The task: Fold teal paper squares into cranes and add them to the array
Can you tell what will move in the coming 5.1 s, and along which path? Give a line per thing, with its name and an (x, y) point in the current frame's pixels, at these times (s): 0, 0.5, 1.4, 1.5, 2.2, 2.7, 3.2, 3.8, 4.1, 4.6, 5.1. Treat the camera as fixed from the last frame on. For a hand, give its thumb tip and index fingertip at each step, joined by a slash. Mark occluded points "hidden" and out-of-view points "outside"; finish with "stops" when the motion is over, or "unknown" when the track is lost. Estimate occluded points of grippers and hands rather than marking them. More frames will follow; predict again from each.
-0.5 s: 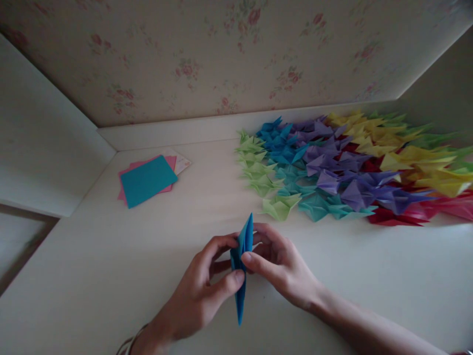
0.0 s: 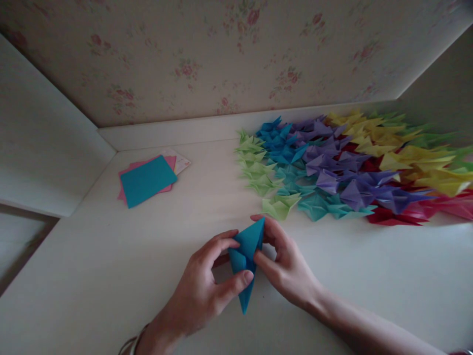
folded teal origami paper: (246, 258) (250, 269) (254, 285) (255, 287) (254, 282) (243, 272) (239, 276) (234, 276) (237, 248) (241, 243) (236, 244)
left hand: (249, 275)/(245, 249) (233, 254)/(242, 238) (234, 253)/(239, 249) (236, 255)/(242, 252) (233, 250)/(236, 257) (227, 243)/(227, 247) (230, 246)/(232, 261) (227, 240)/(226, 257) (224, 236)/(232, 238) (220, 241)/(228, 233) (224, 241)/(225, 226)
right hand: (254, 249)/(250, 220) (254, 251)/(253, 222) (255, 255)/(241, 235) (257, 259)/(240, 245) (245, 267)/(240, 255) (247, 241)/(240, 248) (239, 253)/(238, 263) (239, 251)/(243, 270) (248, 232)/(246, 248) (253, 226)/(245, 220) (259, 237)/(243, 222)

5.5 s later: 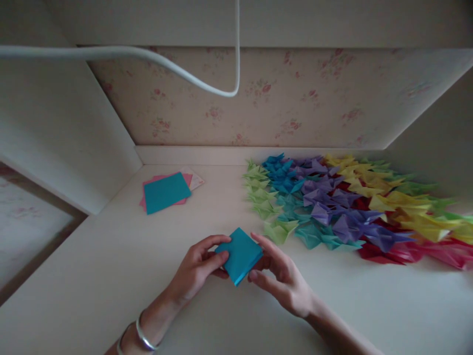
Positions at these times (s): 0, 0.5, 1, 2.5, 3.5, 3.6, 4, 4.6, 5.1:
folded teal origami paper: (239, 255) (239, 258) (239, 260) (237, 257) (241, 262) (241, 263) (242, 263) (241, 269) (235, 276)
left hand: (231, 251)/(232, 241) (236, 280)/(241, 252) (231, 275)/(243, 260) (239, 270)/(245, 262) (238, 266)/(247, 264) (240, 263)/(247, 263) (235, 258)/(236, 240) (235, 259)/(236, 242) (228, 251)/(230, 253)
right hand: (252, 273)/(248, 236) (251, 269)/(242, 256) (248, 275)/(241, 264) (247, 258)/(246, 269) (249, 255)/(244, 261) (250, 256)/(245, 261) (251, 251)/(250, 252) (246, 257)/(245, 258) (246, 253)/(241, 263)

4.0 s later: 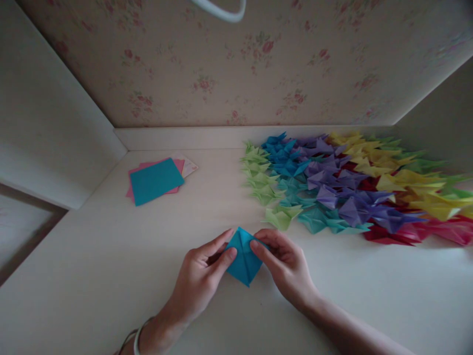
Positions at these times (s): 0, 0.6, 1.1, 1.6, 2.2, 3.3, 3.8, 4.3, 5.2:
folded teal origami paper: (244, 255) (243, 261) (236, 269) (240, 266) (233, 261) (238, 271) (240, 271) (241, 277) (235, 274)
left hand: (235, 251)/(235, 230) (235, 251)/(235, 232) (228, 244)/(230, 244) (237, 248)/(236, 236) (232, 245)/(225, 258) (236, 250)/(233, 262) (234, 246)/(229, 263) (235, 250)/(232, 262) (231, 242)/(230, 257)
right hand: (253, 242)/(252, 243) (248, 248)/(246, 249) (247, 245)/(242, 255) (251, 244)/(245, 245) (254, 242)/(253, 242) (242, 256)/(241, 255) (243, 256)/(240, 257) (237, 270)/(233, 261) (245, 252)/(233, 244)

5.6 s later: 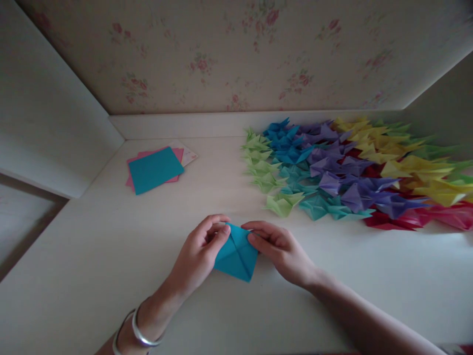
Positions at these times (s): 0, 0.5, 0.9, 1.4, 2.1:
folded teal origami paper: (237, 251) (244, 243) (246, 249) (249, 241) (248, 241)
left hand: (230, 227)/(230, 222) (240, 239)/(248, 237) (243, 243)/(247, 257) (241, 239)/(240, 246) (239, 237)/(233, 233)
right hand: (248, 236)/(239, 231) (254, 232)/(248, 236) (254, 235)/(252, 244) (257, 228)/(258, 229) (253, 227)/(255, 226)

